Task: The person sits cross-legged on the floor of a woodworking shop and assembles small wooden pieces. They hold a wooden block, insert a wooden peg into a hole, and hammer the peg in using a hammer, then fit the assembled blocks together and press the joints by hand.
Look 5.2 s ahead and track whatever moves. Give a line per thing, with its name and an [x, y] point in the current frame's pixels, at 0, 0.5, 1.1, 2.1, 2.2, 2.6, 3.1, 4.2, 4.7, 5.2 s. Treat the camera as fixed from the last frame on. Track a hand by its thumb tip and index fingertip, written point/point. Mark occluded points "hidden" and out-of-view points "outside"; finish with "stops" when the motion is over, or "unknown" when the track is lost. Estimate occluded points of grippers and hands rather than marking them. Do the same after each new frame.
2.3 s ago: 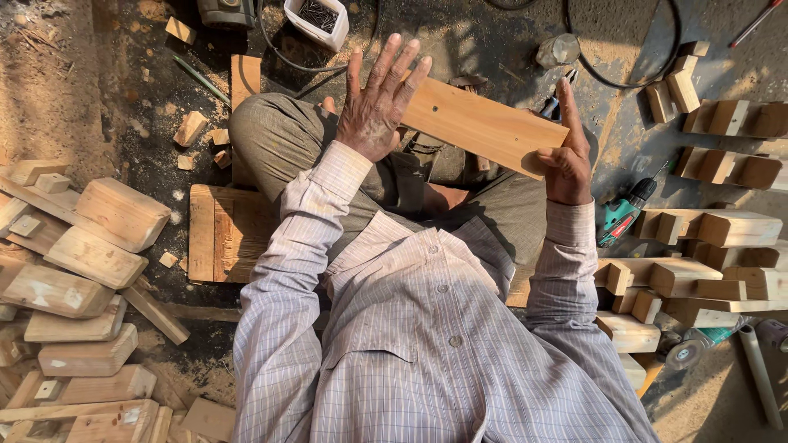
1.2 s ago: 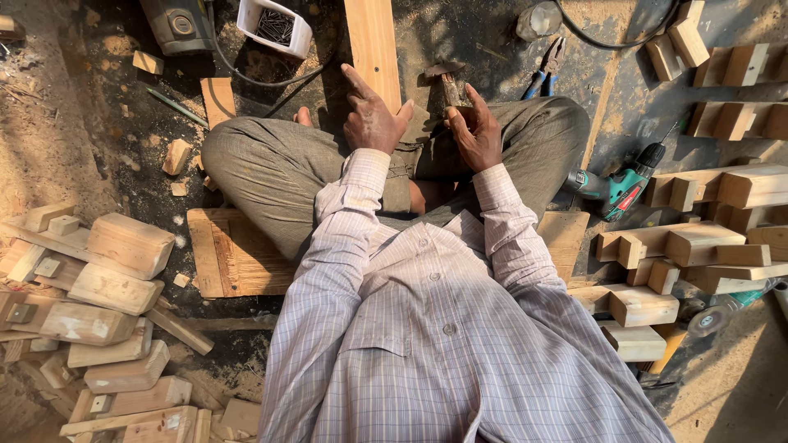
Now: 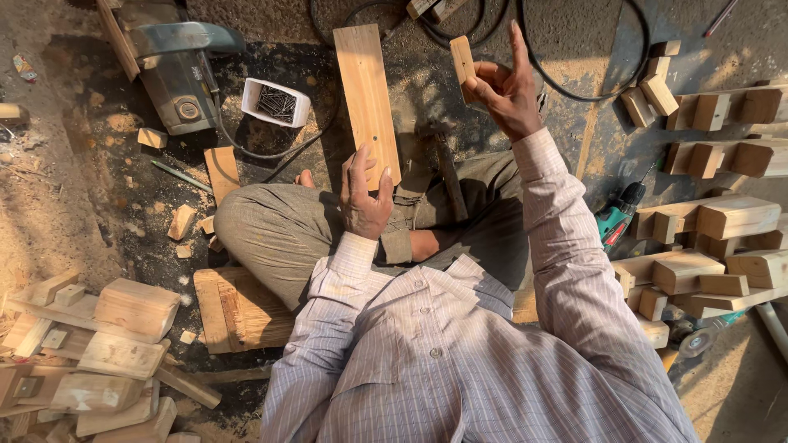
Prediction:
long flat wooden plank: [367, 106] [370, 136] stops
small rectangular wooden block: [464, 69] [423, 188] [413, 205] [444, 234] [448, 240] [433, 236] [403, 227] [392, 222] [424, 241] [430, 280]
left hand: [388, 172]/[362, 143] [405, 186]/[402, 158] [382, 227]/[386, 200] [448, 278]/[427, 251] [452, 284]/[434, 253] [441, 285]/[417, 209] [409, 268]/[388, 194] [393, 265]/[378, 191] [422, 292]/[409, 206] [432, 329]/[416, 245]
right hand: [468, 77]/[517, 15] [433, 209]/[479, 164] [435, 213]/[503, 198] [461, 232]/[493, 166] [463, 232]/[481, 164] [453, 221]/[477, 166] [502, 107]/[526, 80] [520, 108]/[533, 90] [497, 219]/[513, 187] [447, 288]/[442, 271]

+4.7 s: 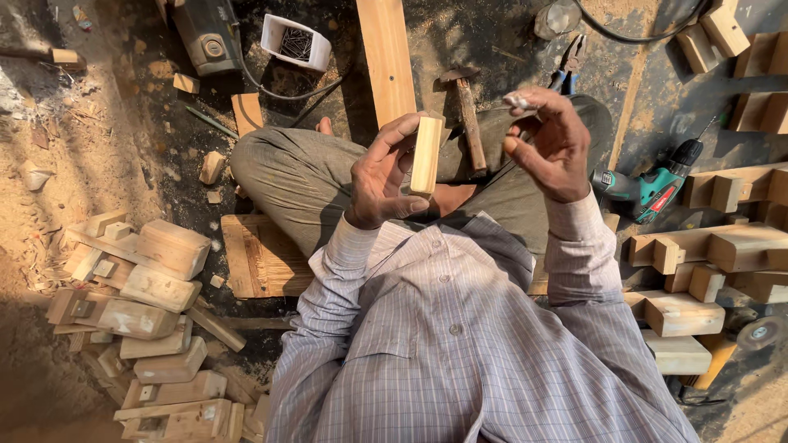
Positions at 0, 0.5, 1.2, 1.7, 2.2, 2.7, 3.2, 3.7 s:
small rectangular wooden block: [426, 155] [428, 191] [430, 205] [430, 213] [431, 212] [429, 211] [424, 195] [418, 147]
left hand: [420, 205]/[413, 121] [428, 244]/[415, 154] [431, 257]/[418, 170] [427, 264]/[419, 176] [432, 264]/[420, 180] [429, 261]/[420, 177] [428, 246]/[414, 162] [396, 164]/[387, 136]
right hand: [510, 140]/[527, 100] [451, 210]/[441, 182] [451, 237]/[437, 199] [447, 261]/[428, 232] [447, 244]/[447, 235] [445, 233]/[439, 205] [436, 247]/[468, 241] [445, 161]/[497, 120]

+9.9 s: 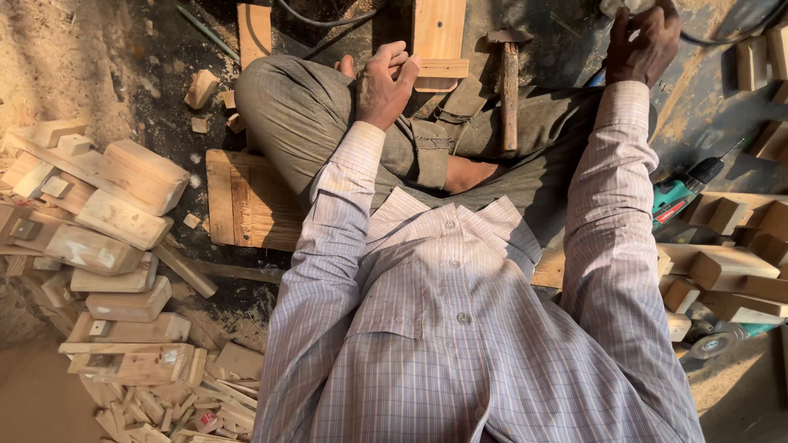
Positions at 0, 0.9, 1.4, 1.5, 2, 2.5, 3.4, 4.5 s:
wooden-handled hammer: [510, 89] [510, 89] [510, 89] [510, 89] [510, 89] [510, 89] [539, 109] [544, 114]
left hand: [430, 39]/[409, 20] outside outside outside outside outside [407, 33]/[409, 24] [456, 75]/[461, 65]

